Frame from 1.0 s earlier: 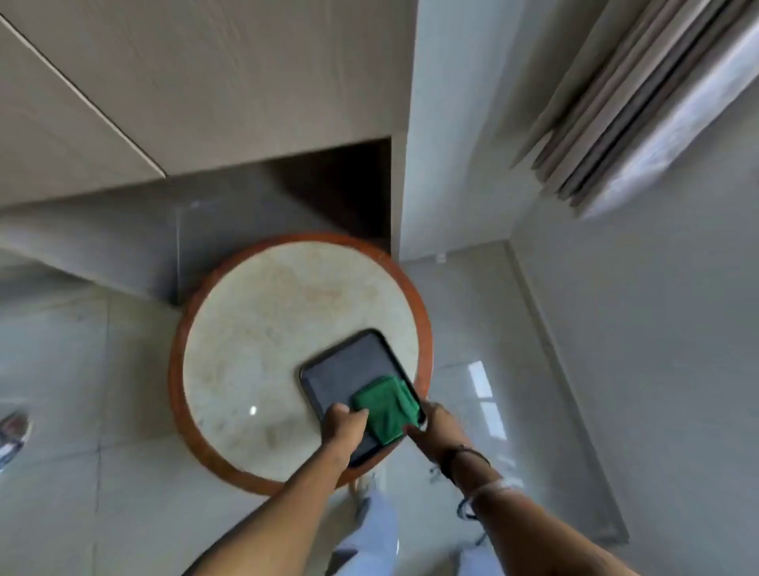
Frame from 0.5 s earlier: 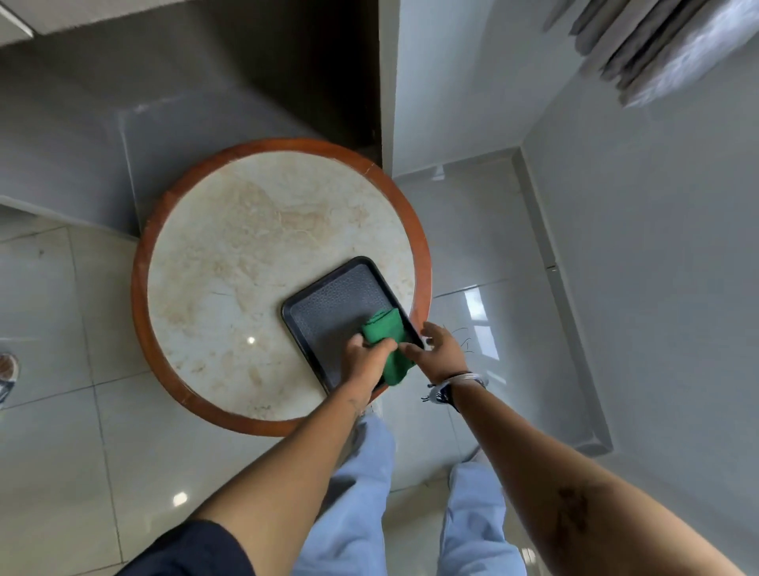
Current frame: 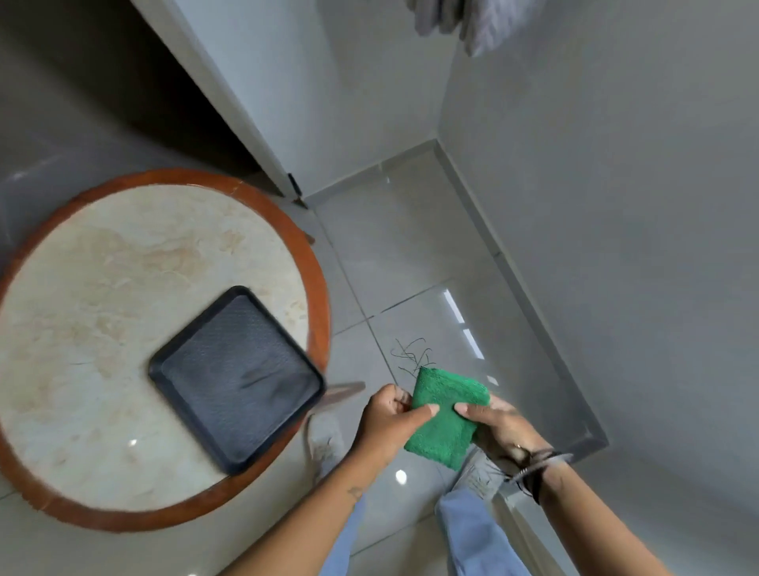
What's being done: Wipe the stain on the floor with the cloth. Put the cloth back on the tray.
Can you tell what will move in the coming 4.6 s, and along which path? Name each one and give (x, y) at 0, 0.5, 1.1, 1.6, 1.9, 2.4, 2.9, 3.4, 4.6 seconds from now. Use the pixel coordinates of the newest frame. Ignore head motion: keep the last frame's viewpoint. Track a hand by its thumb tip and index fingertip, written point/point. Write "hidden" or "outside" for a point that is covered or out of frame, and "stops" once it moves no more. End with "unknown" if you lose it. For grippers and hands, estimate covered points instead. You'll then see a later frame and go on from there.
green folded cloth: (446, 416) (428, 376) (443, 341) (427, 331) (413, 384) (419, 396) (411, 363) (465, 339) (260, 380)
left hand: (439, 412)/(417, 411) (387, 399)/(375, 353) (385, 403)/(371, 350) (386, 402)/(371, 349) (386, 402)/(371, 349) (389, 402)/(372, 350) (383, 402)/(372, 353) (393, 391)/(382, 361) (262, 401)/(258, 403)
right hand: (451, 411)/(444, 395) (413, 397)/(424, 383) (424, 361)/(439, 343) (405, 350)/(421, 332) (416, 402)/(413, 380) (426, 425)/(421, 400) (415, 396)/(412, 372) (466, 355)/(468, 342) (286, 393)/(289, 361)

